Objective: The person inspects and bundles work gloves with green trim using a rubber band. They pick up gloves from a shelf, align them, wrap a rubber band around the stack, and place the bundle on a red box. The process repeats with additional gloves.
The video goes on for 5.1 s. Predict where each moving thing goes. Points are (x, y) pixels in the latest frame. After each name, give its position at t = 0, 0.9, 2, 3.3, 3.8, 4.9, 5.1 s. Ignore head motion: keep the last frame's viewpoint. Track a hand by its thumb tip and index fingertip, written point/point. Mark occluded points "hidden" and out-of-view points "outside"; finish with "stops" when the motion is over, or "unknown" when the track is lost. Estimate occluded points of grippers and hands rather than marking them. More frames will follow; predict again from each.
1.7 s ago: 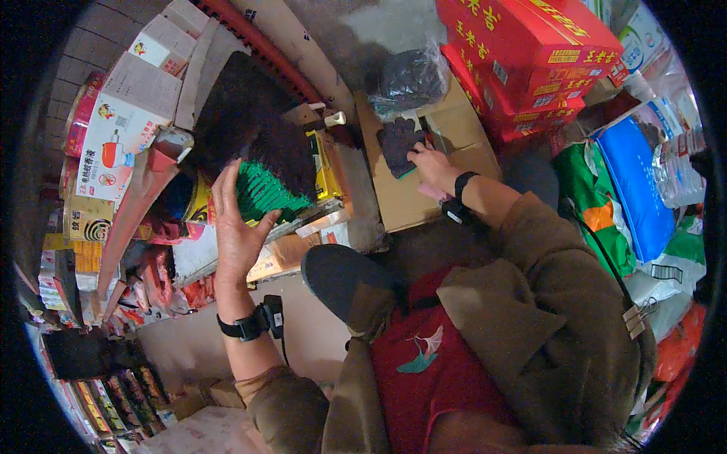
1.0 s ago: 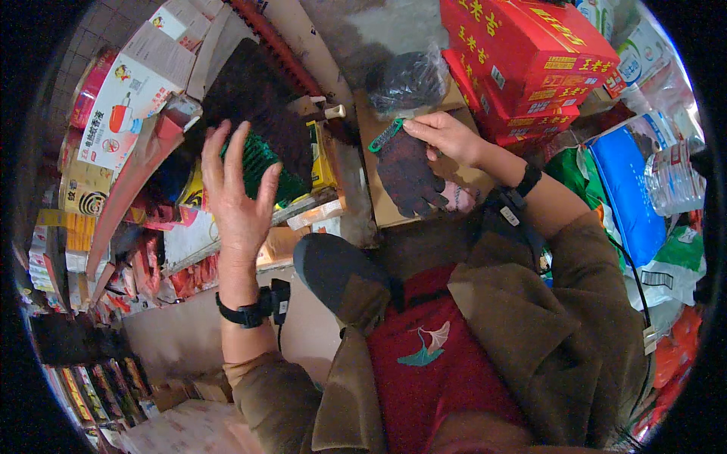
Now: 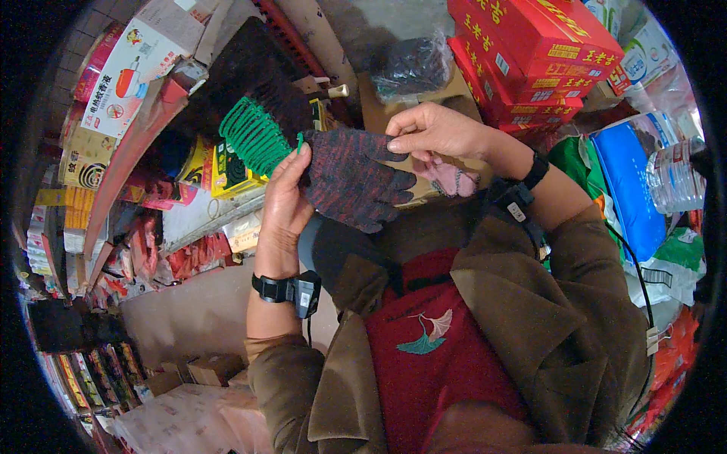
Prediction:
dark knit glove pair with green cuff: (352, 177) (396, 185) (262, 82) (250, 91) (249, 93) (262, 103) (264, 103)
stack of dark gloves with green cuffs: (261, 127) (261, 127) (261, 127) (281, 128) (278, 129) (296, 132) (300, 133)
left hand: (305, 146)/(324, 142) (380, 199)/(386, 177) (226, 131)/(207, 112) (237, 112)/(233, 99) (232, 125)/(229, 101) (240, 142)/(248, 122) (241, 142)/(247, 124)
right hand: (391, 147)/(392, 153) (406, 149)/(383, 186) (258, 37)/(249, 45) (250, 55)/(242, 42) (250, 83)/(256, 78) (256, 58)/(245, 53) (264, 67)/(253, 60)

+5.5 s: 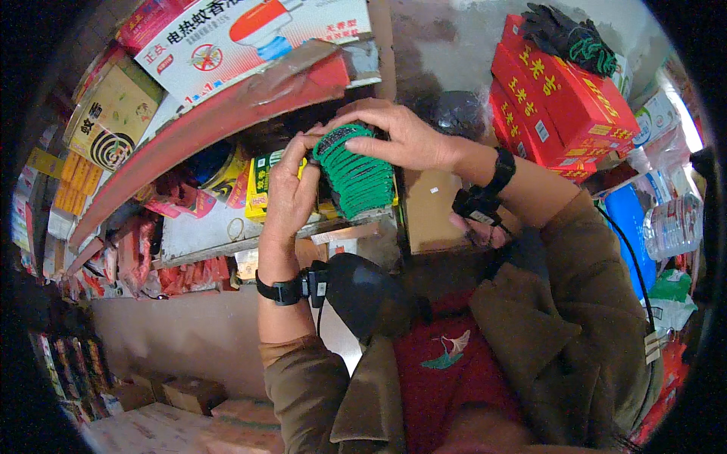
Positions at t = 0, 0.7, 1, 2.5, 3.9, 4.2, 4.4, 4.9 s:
stack of dark gloves with green cuffs: (357, 174) (346, 184) (339, 187) (361, 149) stops
thin yellow rubber band: hidden hidden hidden hidden (231, 211) (278, 226) (342, 257) (408, 235)
left hand: (313, 163)/(326, 144) (334, 186)/(307, 138) (326, 194)/(299, 142) (248, 212)/(246, 209) (222, 202)/(225, 202) (263, 219)/(265, 222) (334, 239)/(336, 240) (390, 221)/(398, 220)
right hand: (350, 142)/(339, 127) (329, 162)/(328, 142) (310, 166)/(310, 142) (485, 252)/(483, 249) (479, 257)/(476, 252) (473, 250)/(469, 243) (451, 248)/(442, 232) (427, 207)/(417, 215)

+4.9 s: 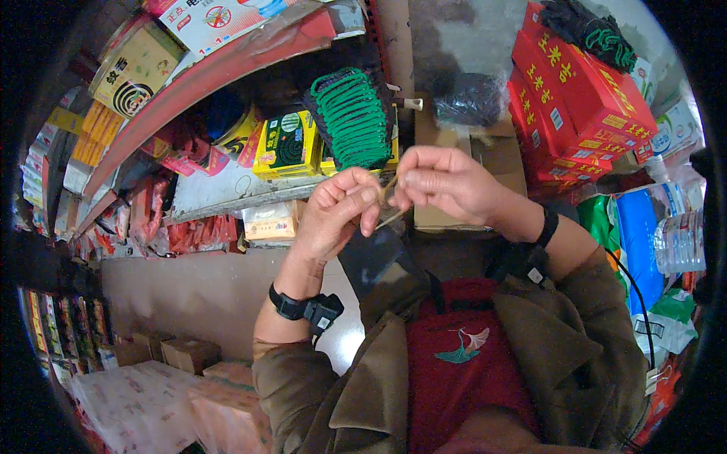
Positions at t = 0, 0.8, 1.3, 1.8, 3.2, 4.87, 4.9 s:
thin yellow rubber band: (389, 202) (354, 107) (357, 130) (363, 165) (374, 169) (392, 113) (392, 113)
left hand: (371, 187)/(381, 187) (292, 88)/(302, 90) (309, 120)/(311, 121) (322, 156)/(322, 154) (345, 172)/(336, 159) (322, 153)/(326, 144) (321, 154)/(325, 146)
right hand: (407, 173)/(398, 182) (375, 56)/(371, 59) (379, 84)/(383, 86) (390, 107)/(388, 107) (396, 134)/(391, 129) (391, 123)/(383, 116) (392, 123)/(384, 116)

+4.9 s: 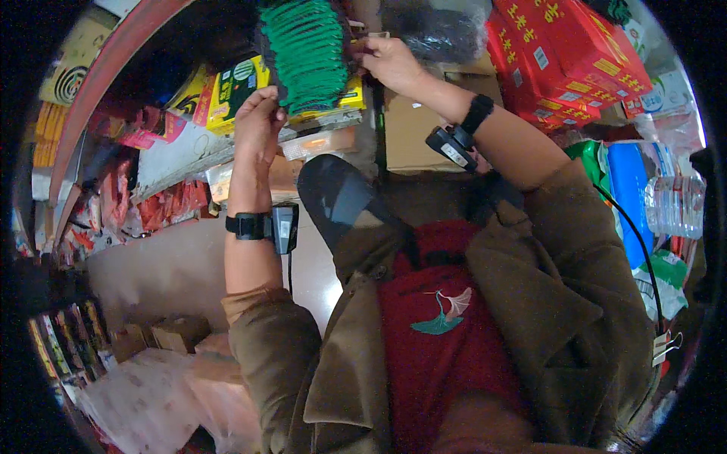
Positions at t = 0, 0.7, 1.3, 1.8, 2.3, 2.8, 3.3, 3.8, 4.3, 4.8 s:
stack of dark gloves with green cuffs: (303, 52) (303, 52) (303, 52) (302, 56) (302, 59) (305, 55) (315, 33) (315, 43) (340, 70) (455, 152)
thin yellow rubber band: (354, 48) (359, 53) (355, 44) hidden hidden hidden hidden hidden (306, 80) (448, 196)
left hand: (277, 98)/(282, 89) (280, 92)/(283, 92) (275, 83)/(268, 74) (259, 39)/(263, 29) (247, 51)/(253, 63) (252, 59)/(272, 66) (263, 59)/(279, 58) (266, 55)/(291, 52) (275, 69)/(311, 54) (408, 127)/(430, 124)
right hand: (356, 59)/(346, 53) (357, 54)/(351, 54) (363, 46)/(355, 43) (320, 15)/(309, 2) (342, 12)/(339, 30) (340, 12)/(337, 33) outside (301, 14)/outside (369, 62)/(364, 17) (478, 184)/(483, 156)

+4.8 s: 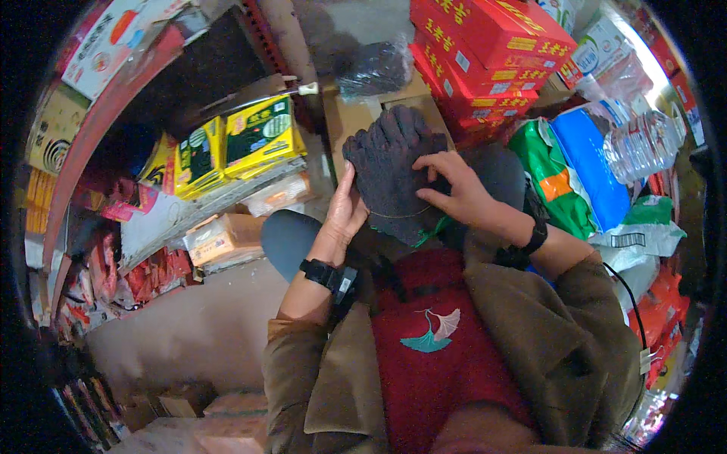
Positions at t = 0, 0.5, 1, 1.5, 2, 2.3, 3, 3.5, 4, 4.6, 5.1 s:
stack of dark gloves with green cuffs: (395, 173) (402, 179) (397, 184) (403, 186) (402, 195) (393, 194) (384, 194) (384, 180) stops
thin yellow rubber band: (398, 215) (401, 223) (404, 225) (407, 229) hidden hidden hidden hidden hidden hidden hidden
thin yellow rubber band: (170, 213) (170, 213) (170, 213) (170, 213) (170, 213) (170, 213) (170, 213) (170, 212) (170, 211) (360, 230) (367, 228)
left hand: (347, 161)/(369, 154) (367, 188)/(362, 166) (369, 214)/(356, 192) (380, 221)/(370, 199) (376, 227)/(368, 211) (358, 214)/(361, 207) (222, 195)/(225, 188) (176, 211)/(175, 213) (165, 204)/(167, 204) (352, 221)/(353, 221) (338, 228)/(345, 233)
right hand: (421, 195)/(418, 168) (435, 210)/(431, 178) (430, 208)/(425, 170) (432, 214)/(432, 177) (433, 223)/(432, 182) (432, 211)/(430, 173) (451, 207)/(438, 177) (468, 191)/(454, 173) (462, 172)/(454, 159) (377, 240)/(363, 220) (388, 210)/(384, 216)

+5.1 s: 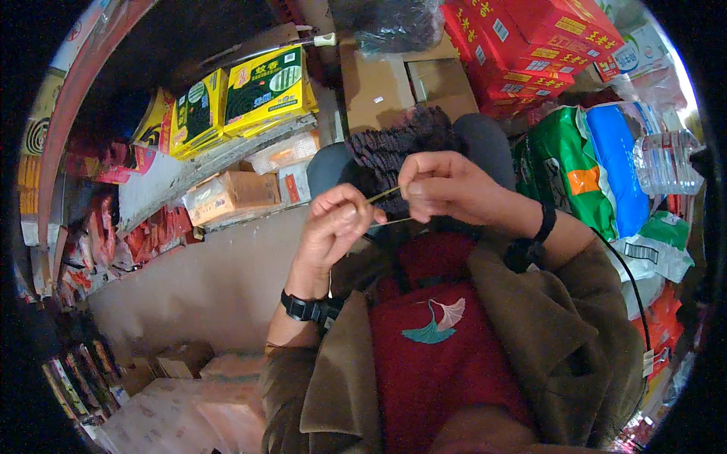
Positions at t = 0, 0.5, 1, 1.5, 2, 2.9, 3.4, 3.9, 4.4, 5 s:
stack of dark gloves with green cuffs: (400, 145) (400, 145) (400, 145) (400, 145) (400, 145) (400, 145) (436, 157) (431, 159) (426, 179) (427, 175)
thin yellow rubber band: (386, 208) (364, 180) (405, 160) (400, 161) (399, 166) (528, 157) (508, 154) (477, 152) (464, 170) (462, 184)
left hand: (350, 202)/(358, 207) (339, 143)/(338, 149) (373, 124)/(365, 132) (368, 139)/(370, 131) (364, 140)/(369, 131) (434, 208)/(446, 197) (363, 163)/(356, 146) (379, 176)/(371, 154) (379, 205)/(369, 180) (402, 202)/(379, 163)
right hand: (412, 187)/(405, 193) (389, 183)/(377, 176) (437, 153)/(433, 153) (427, 158)/(427, 159) (420, 174)/(419, 173) (523, 159)/(517, 159) (480, 145)/(469, 143) (452, 150)/(445, 152) (448, 181)/(444, 183) (450, 183)/(448, 187)

